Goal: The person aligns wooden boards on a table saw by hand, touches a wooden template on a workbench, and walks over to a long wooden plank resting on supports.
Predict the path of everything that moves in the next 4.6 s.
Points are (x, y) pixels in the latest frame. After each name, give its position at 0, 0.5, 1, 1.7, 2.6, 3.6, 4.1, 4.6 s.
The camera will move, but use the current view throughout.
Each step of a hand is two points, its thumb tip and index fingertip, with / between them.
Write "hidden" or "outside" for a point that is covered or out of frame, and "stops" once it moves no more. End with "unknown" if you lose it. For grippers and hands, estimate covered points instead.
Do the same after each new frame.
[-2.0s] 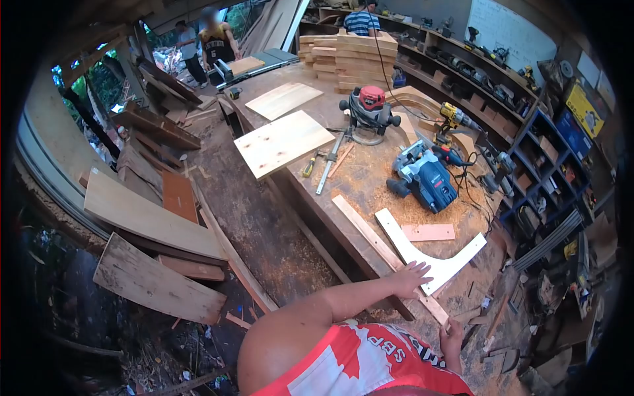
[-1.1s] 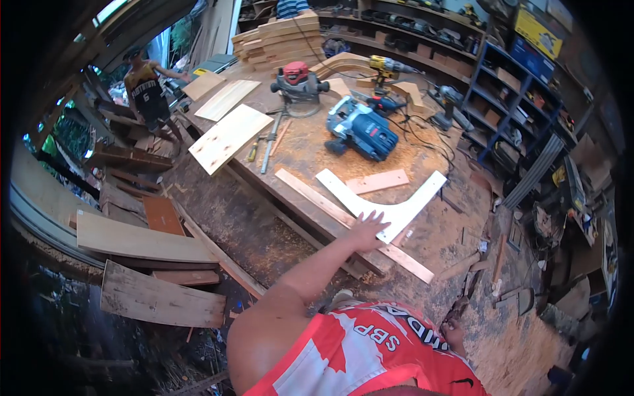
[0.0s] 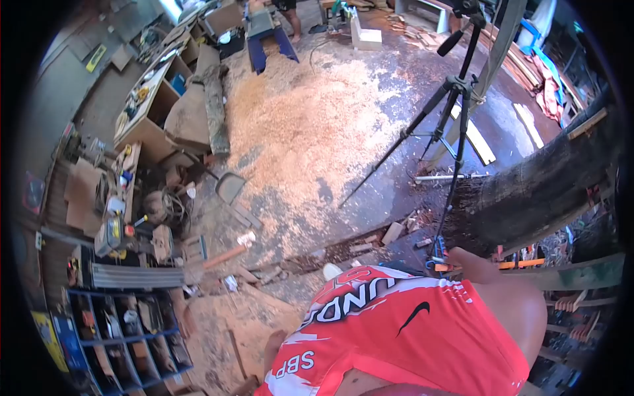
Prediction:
left hand: (287, 336)/(285, 335) (274, 159)/(273, 154) (269, 147)/(266, 152) (363, 19)/(364, 19) (402, 30)/(401, 33) (431, 26)/(429, 27) (464, 18)/(463, 19) (471, 21)/(469, 22)
right hand: (442, 263)/(447, 265) (355, 168)/(358, 166) (345, 74)/(349, 74) (403, 107)/(404, 114) (450, 59)/(451, 64) (489, 43)/(491, 46) (496, 42)/(497, 46) (511, 48)/(511, 50)

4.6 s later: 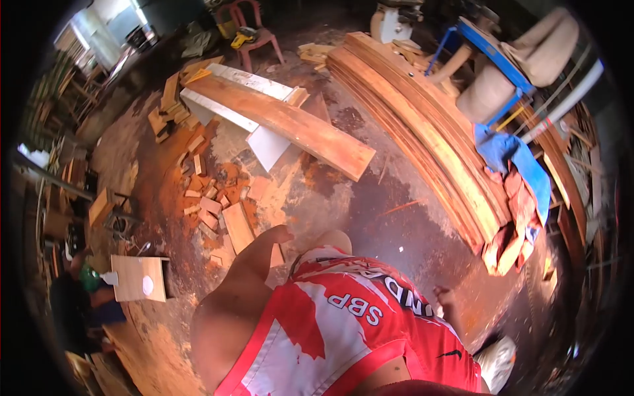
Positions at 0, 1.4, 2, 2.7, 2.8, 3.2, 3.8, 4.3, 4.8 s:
left hand: (295, 240)/(292, 237) (377, 126)/(368, 131) (324, 84)/(317, 88) (300, 67)/(296, 75) (298, 59)/(294, 67) (277, 76)/(275, 85) (250, 72)/(252, 79) (256, 55)/(260, 61) (259, 53)/(263, 58)
right hand: (432, 290)/(432, 289) (441, 105)/(440, 107) (404, 59)/(403, 61) (330, 33)/(326, 34) (315, 31)/(314, 33) (288, 38)/(286, 40) (230, 44)/(228, 48) (214, 62)/(212, 67) (213, 62)/(210, 69)

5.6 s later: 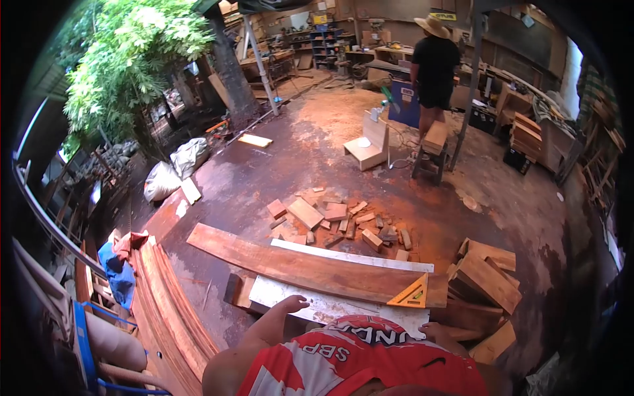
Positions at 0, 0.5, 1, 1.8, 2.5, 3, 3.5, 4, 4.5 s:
left hand: (309, 305)/(304, 301) (293, 321)/(289, 318) (287, 315)/(285, 313) (290, 312)/(288, 311) (432, 339)/(440, 339) outside/(495, 395) (466, 365)/(475, 358) (267, 348)/(266, 344) (209, 382)/(210, 380)
right hand: (419, 330)/(422, 328) (406, 314)/(409, 311) (408, 309)/(410, 307) (413, 318)/(416, 319) (259, 296)/(246, 315) (265, 292)/(259, 322) (289, 304)/(272, 319) (401, 321)/(401, 331) (256, 315)/(267, 313)

